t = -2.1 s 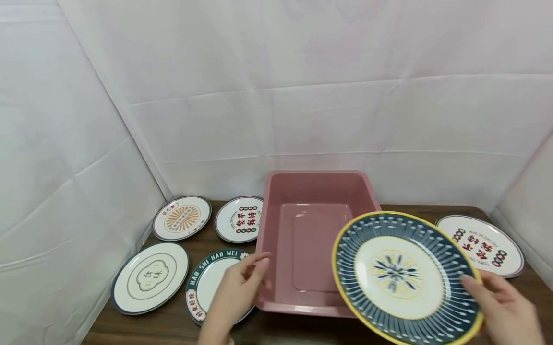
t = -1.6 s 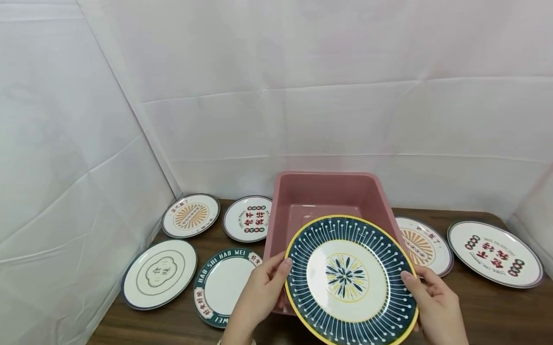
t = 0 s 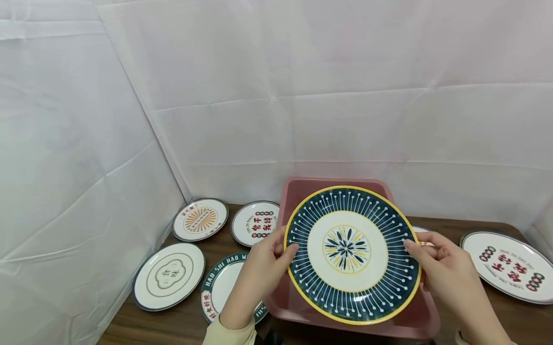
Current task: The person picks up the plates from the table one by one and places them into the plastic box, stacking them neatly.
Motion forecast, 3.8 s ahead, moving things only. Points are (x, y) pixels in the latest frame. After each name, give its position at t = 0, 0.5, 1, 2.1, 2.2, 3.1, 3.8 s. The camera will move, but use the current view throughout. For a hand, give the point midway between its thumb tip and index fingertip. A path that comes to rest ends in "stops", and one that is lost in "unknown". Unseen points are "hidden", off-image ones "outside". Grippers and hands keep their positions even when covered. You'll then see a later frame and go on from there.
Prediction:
blue patterned plate with yellow rim: (349, 252) (347, 229) (345, 224) (342, 237) (341, 238) (338, 250) (338, 253)
left hand: (299, 233) (299, 213) (299, 204) (299, 220) (299, 220) (302, 227) (304, 232)
right hand: (406, 233) (399, 215) (392, 211) (383, 228) (383, 231) unknown

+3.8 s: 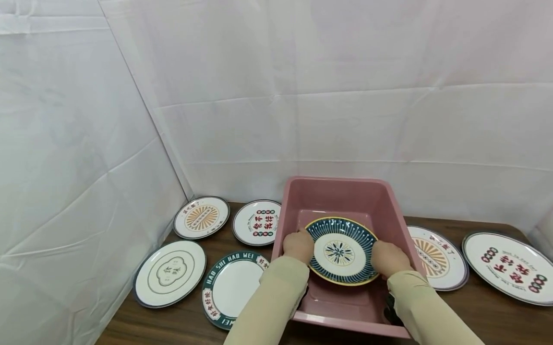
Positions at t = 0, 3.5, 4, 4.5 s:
white plate with red characters: (512, 269) hidden (469, 250) (404, 251)
left hand: (305, 231) (264, 243) (271, 242) (281, 243)

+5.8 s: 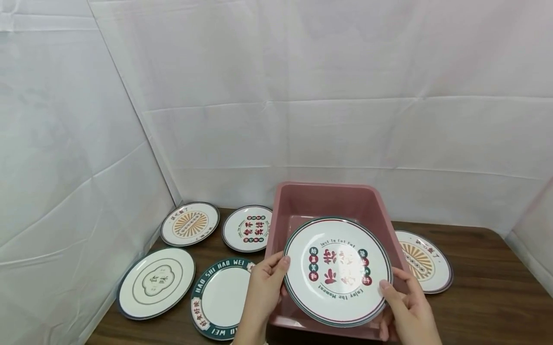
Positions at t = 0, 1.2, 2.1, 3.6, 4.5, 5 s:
white plate with red characters: (338, 270) (339, 219) (336, 235) (331, 254) stops
left hand: (293, 250) (298, 207) (299, 225) (301, 244) stops
right hand: (384, 269) (378, 211) (369, 228) (362, 247) stops

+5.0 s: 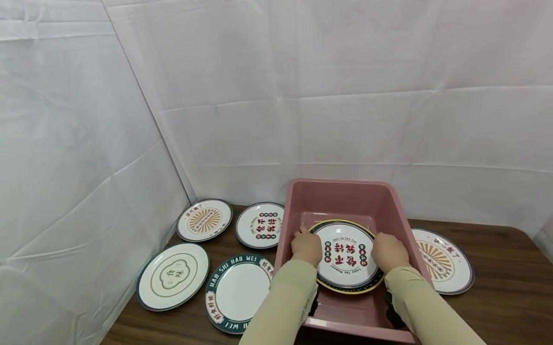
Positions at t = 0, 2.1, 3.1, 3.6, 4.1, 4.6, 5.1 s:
white plate with red characters: (345, 254) (344, 268) stops
white plate with orange sunburst: (436, 262) (436, 262) (441, 267) (474, 272) (523, 279) (425, 262) (359, 284)
left hand: (314, 240) (287, 212) (252, 251) (248, 249) (253, 248) (283, 250) (306, 250)
right hand: (376, 245) (463, 247) (471, 279) unknown

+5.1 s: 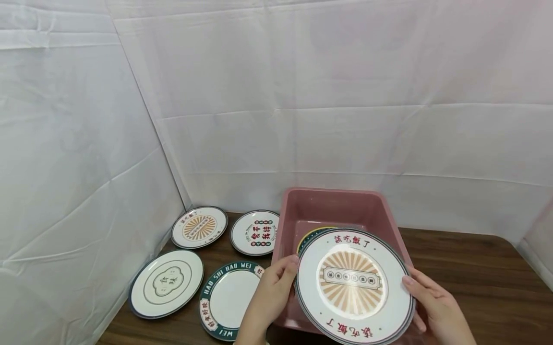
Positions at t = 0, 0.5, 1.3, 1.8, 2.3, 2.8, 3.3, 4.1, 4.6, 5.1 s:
white plate with orange sunburst: (353, 284) (349, 268) (344, 214) (339, 234) (339, 243) (337, 251) (338, 256) (338, 259) stops
left hand: (301, 254) (301, 241) (308, 202) (304, 223) (305, 230) (307, 240) (309, 248) stops
right hand: (400, 269) (394, 252) (383, 209) (373, 226) (373, 236) (370, 250) (368, 257) stops

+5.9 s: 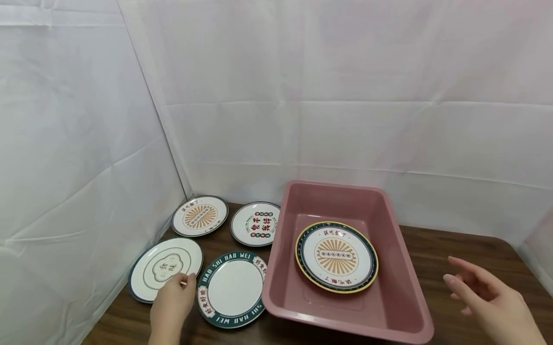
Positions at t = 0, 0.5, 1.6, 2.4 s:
white plate with green lettered rim: (234, 287) (234, 288) (228, 283) (234, 268)
left hand: (200, 275) (220, 316) (205, 282) (192, 262)
right hand: (444, 263) (453, 274) (459, 282) (449, 283)

